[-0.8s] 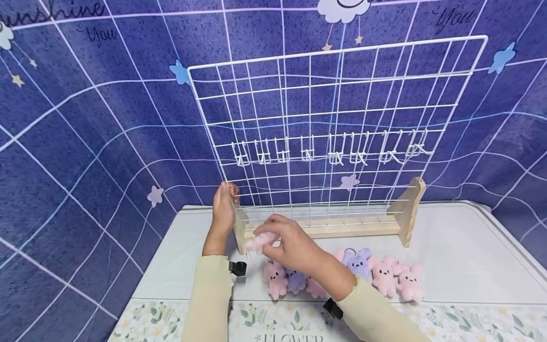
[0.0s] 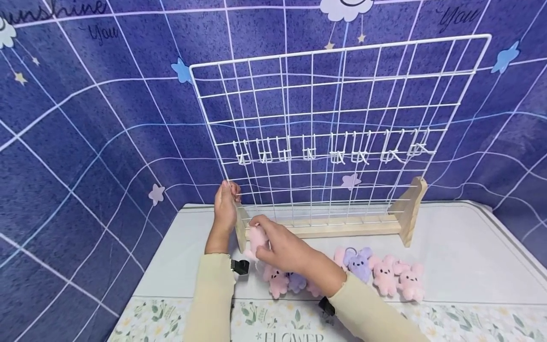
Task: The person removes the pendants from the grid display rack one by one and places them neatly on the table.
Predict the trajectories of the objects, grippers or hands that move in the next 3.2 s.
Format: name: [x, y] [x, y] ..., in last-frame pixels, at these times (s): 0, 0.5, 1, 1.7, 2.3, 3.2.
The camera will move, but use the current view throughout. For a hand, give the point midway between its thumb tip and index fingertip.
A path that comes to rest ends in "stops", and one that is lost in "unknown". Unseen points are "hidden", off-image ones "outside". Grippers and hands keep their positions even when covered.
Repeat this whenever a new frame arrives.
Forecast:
pink plush bunny pendant: [256, 242] [250, 244] [248, 249] [254, 260] [254, 265] [253, 277]
right hand: [249, 237] [242, 241] [242, 245] [250, 262] [244, 257] [248, 261]

